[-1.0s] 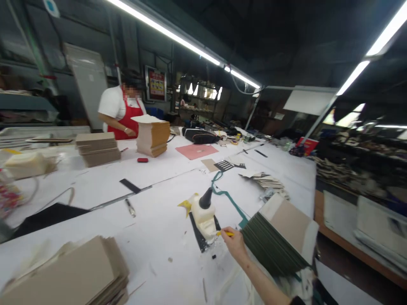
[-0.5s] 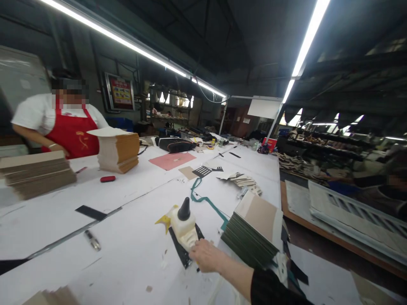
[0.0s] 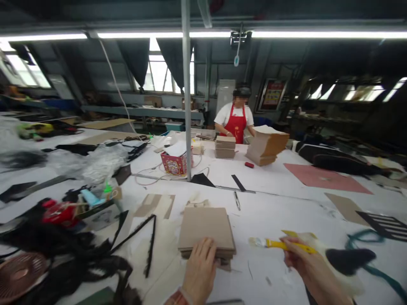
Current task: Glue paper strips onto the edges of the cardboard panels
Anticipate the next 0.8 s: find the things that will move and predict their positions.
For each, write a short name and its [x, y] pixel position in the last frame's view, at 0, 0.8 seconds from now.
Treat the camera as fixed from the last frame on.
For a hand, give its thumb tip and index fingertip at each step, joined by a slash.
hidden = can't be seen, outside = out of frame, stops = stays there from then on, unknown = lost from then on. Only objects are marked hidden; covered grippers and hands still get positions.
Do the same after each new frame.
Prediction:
left hand: [212, 262]/[216, 246] [215, 249]/[214, 235]

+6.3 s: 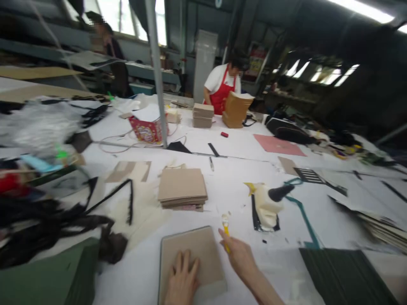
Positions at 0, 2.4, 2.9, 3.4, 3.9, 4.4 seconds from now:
yellow-handled glue brush: [226, 232] [226, 232] [175, 218] [197, 235] [217, 227] [216, 224]
white paper strip: hidden [150, 220] [145, 235] [169, 256] [187, 242] [187, 240]
left hand: [193, 283]/[197, 259] [146, 225]/[148, 227] [139, 239]/[141, 241] [163, 263]/[162, 265] [169, 244]/[165, 251] [167, 241]/[163, 249]
right hand: [224, 247]/[218, 234] [221, 235]/[217, 231] [160, 239]/[163, 234] [186, 252]/[186, 257] [208, 237]/[209, 241] [210, 234]/[208, 234]

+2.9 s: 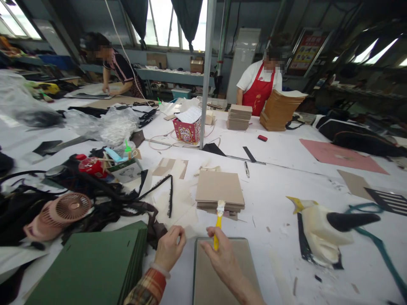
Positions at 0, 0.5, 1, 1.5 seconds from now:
yellow-handled glue brush: [219, 225] [242, 249] [261, 245] [258, 241]
white paper strip: [188, 232] [213, 263] [226, 251] [225, 248]
left hand: [183, 234]/[184, 236] [208, 269]/[205, 269] [209, 247]/[204, 253] [205, 243]/[201, 249]
right hand: [205, 242]/[207, 237] [230, 264]/[230, 270] [250, 253]/[251, 257] [250, 249]/[248, 249]

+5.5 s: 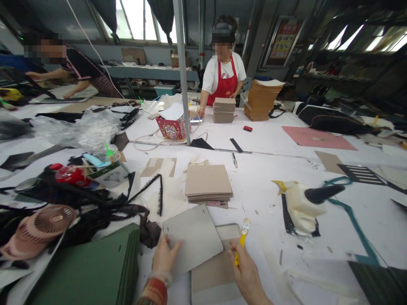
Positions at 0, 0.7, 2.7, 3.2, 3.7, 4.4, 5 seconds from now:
yellow-handled glue brush: [242, 241] [243, 251] [334, 242] [223, 172] [228, 178] [234, 185] [268, 224]
green and grey slotted panel: [192, 238] [203, 251] [223, 229] stops
brown cardboard panel: [208, 180] [208, 180] [208, 180] [208, 180] [208, 180] [208, 180] [207, 170]
left hand: [178, 240]/[168, 236] [176, 245]/[171, 246] unknown
right hand: [232, 253]/[229, 246] [231, 260]/[234, 270] [330, 241]/[324, 236] [228, 166]/[226, 171] unknown

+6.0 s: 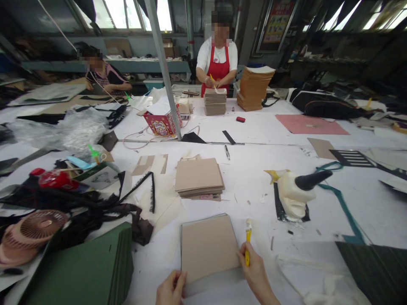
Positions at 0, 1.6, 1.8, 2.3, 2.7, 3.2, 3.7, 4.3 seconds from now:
yellow-handled glue brush: [248, 241] [246, 242] [246, 243] [246, 246] [243, 243] [238, 239] [252, 249] [248, 248]
brown cardboard panel: [209, 247] [210, 247] [210, 247] [220, 233] [215, 238] [208, 245] stops
left hand: [187, 271]/[186, 285] [185, 265]/[183, 278] [183, 265]/[183, 276] unknown

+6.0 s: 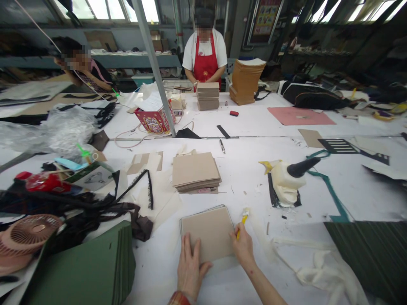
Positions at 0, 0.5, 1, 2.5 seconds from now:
yellow-handled glue brush: [242, 224] [234, 219] [212, 216] [235, 221]
left hand: [203, 261]/[199, 240] [209, 257]/[207, 238] [211, 257]/[208, 239] [197, 254]/[199, 251]
right hand: [233, 233]/[234, 234] [229, 222]/[225, 216] [211, 218]/[209, 219] [227, 242]/[233, 237]

